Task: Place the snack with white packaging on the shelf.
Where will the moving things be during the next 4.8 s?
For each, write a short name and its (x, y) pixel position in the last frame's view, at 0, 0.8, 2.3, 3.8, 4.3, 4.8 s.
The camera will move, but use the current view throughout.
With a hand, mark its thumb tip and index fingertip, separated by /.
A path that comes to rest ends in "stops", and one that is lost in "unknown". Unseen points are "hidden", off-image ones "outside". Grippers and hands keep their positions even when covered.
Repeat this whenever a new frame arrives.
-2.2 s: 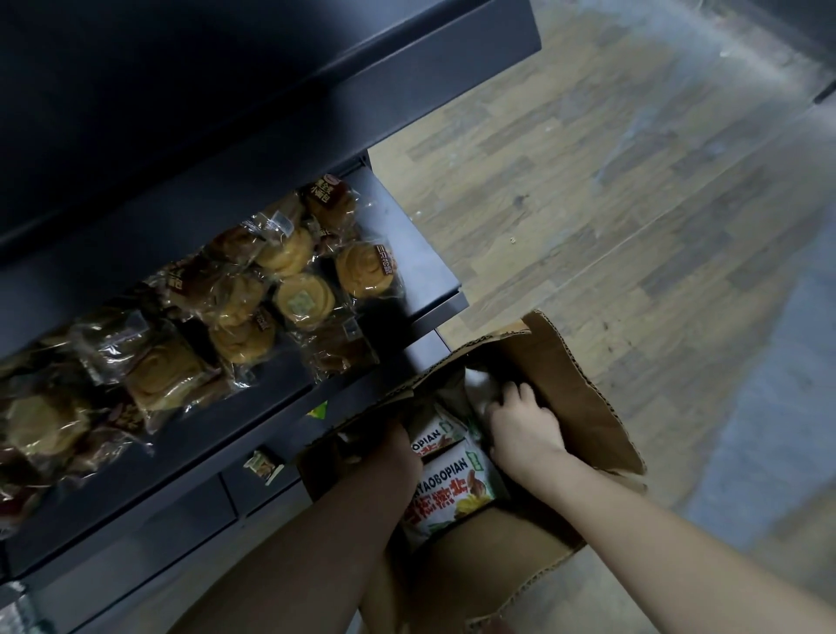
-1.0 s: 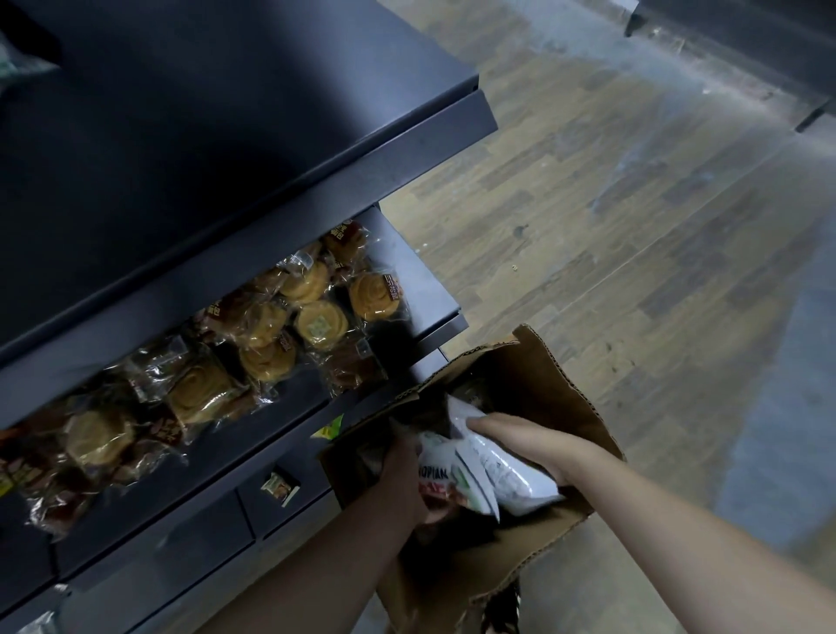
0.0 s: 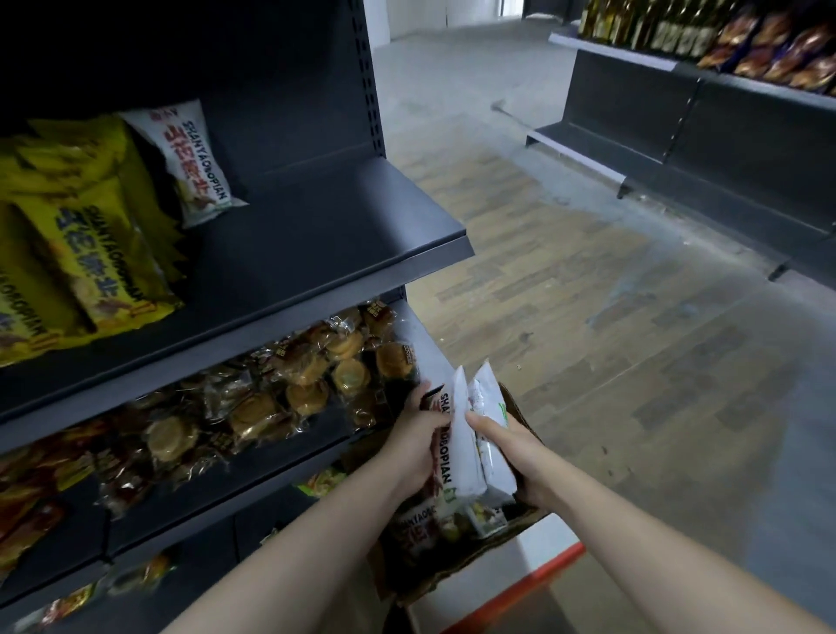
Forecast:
white snack bag: (453, 442) (419, 353) (181, 161) (156, 125) stops
white snack bag: (492, 434) (472, 370) (284, 202) (242, 175) (201, 175) (206, 186)
left hand: (451, 412)/(444, 386) (461, 405)/(397, 286) (217, 198)/(154, 167) (254, 211)/(200, 148) (206, 195)/(143, 177) (234, 203)/(138, 178)
right hand: (459, 415)/(462, 410) (438, 324)/(405, 348) (256, 152)/(248, 152) (188, 157)/(231, 132) (149, 176)/(194, 141) (161, 141)/(187, 145)

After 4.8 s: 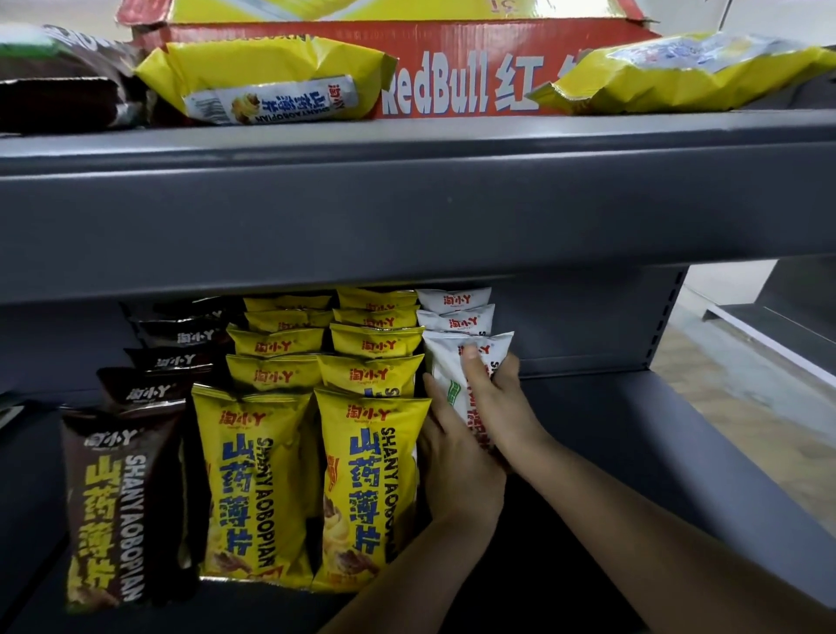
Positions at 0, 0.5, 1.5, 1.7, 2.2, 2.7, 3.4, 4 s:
white snack bag: (469, 380) (468, 387) (461, 377) (463, 388) (464, 398) stops
left hand: (509, 425)/(420, 371) (512, 448)/(422, 384) (492, 443)/(430, 384) (530, 503)/(487, 416) outside outside outside outside
right hand: (463, 344)/(477, 344) (448, 394)/(472, 366) (507, 379)/(496, 397) (576, 414)/(551, 429) outside outside outside outside

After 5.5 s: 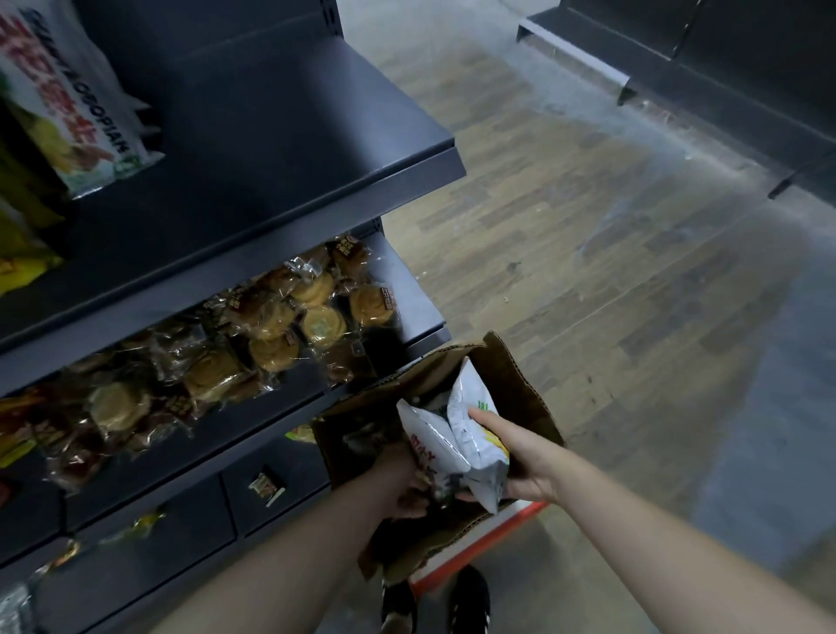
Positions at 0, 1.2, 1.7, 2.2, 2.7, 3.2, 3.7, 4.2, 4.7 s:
white snack bag: (434, 447) (402, 395) (382, 298) (95, 144) (23, 77) (40, 91) (43, 98) (35, 101) outside
white snack bag: (478, 434) (474, 385) (481, 298) (221, 115) (101, 59) (95, 39) (105, 59) (124, 99) outside
left hand: (418, 445)/(433, 463) (377, 313)/(370, 321) (350, 237)/(356, 213) (76, 138)/(70, 56) (132, 172)/outside (160, 163)/outside (166, 164)/outside (152, 177)/outside (10, 118)/outside
right hand: (458, 415)/(440, 442) (447, 337)/(410, 371) (467, 222)/(399, 256) (156, 56)/(177, 110) (67, 40)/(84, 65) (57, 2)/(89, 31) (43, 37)/(108, 57) (85, 97)/(132, 66) outside/(80, 46)

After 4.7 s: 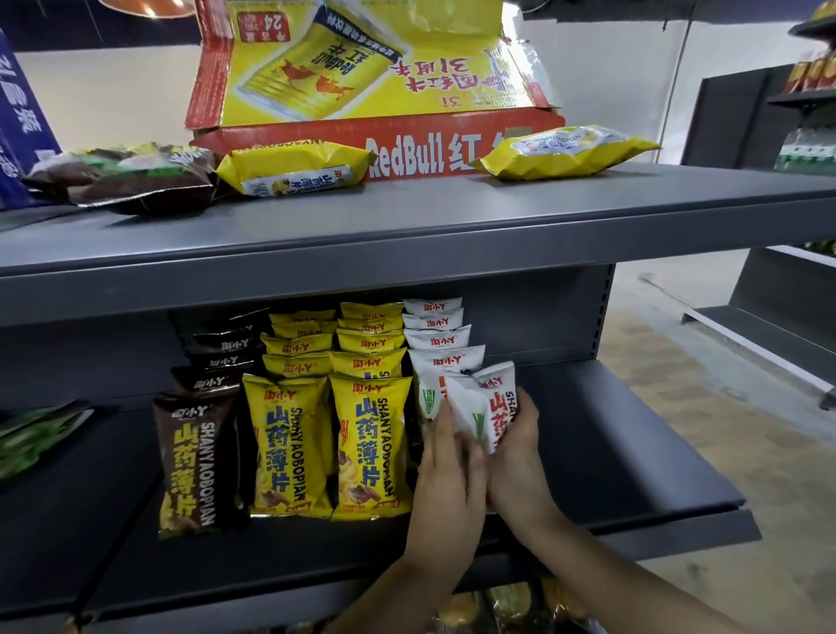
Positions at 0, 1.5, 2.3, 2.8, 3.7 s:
white snack bag: (439, 370) (447, 353) stops
white snack bag: (485, 408) (448, 425) (451, 403) (454, 403) (455, 425)
left hand: (481, 440)/(450, 389) (391, 518)/(396, 438) (323, 493)/(312, 429) (351, 475)/(340, 417) outside/(461, 580)
right hand: (453, 426)/(498, 386) (418, 462)/(478, 386) (412, 498)/(391, 431) (394, 481)/(372, 430) (506, 566)/(492, 525)

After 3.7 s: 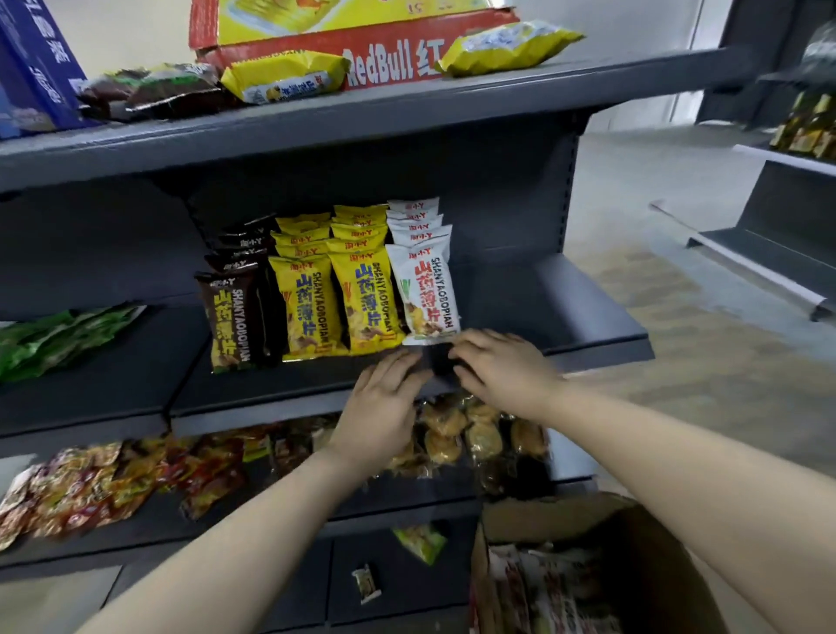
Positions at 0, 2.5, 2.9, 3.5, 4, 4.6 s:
white snack bag: hidden hidden hidden (591, 538) (617, 468) (591, 400)
white snack bag: hidden (570, 609) (594, 599) (647, 557) (670, 478) (646, 425)
right hand: (454, 366)/(448, 348) (568, 570)/(572, 584) (586, 582)/(589, 583) (620, 509)/(608, 519) (658, 408)/(619, 420) (607, 374)/(582, 386)

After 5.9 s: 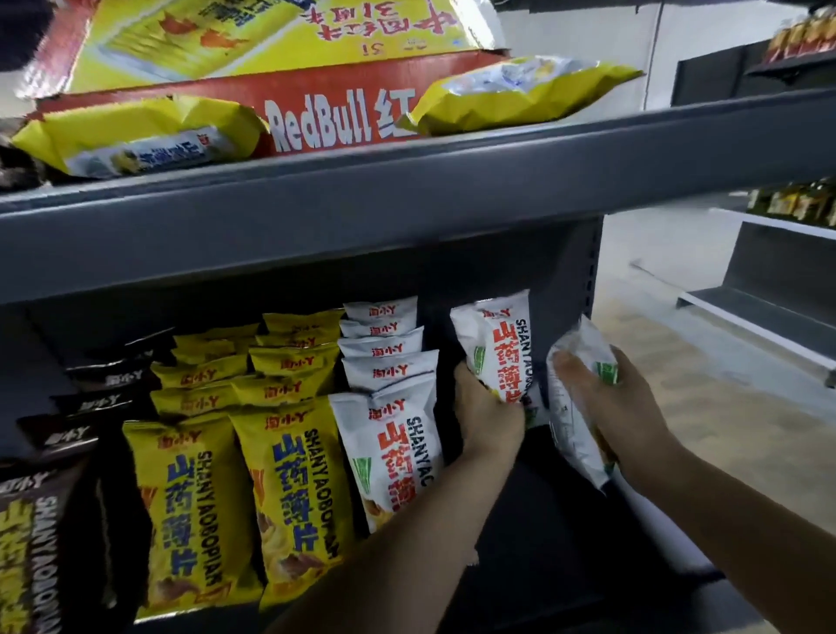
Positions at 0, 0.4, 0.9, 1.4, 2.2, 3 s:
white snack bag: (500, 356) (469, 347) (459, 341) (482, 335) (468, 343) (464, 304)
white snack bag: (583, 403) (570, 395) (572, 405) (566, 400) (534, 358) (470, 340)
left hand: (510, 404)/(491, 359) (467, 367)/(460, 353) (451, 376)/(438, 372) (499, 363)/(452, 347) (493, 379)/(447, 367) (486, 354)/(441, 342)
right hand: (559, 349)/(566, 339) (548, 347)/(555, 342) (554, 357)/(560, 348) (549, 354)/(555, 345) (511, 351)/(536, 333) (446, 334)/(482, 320)

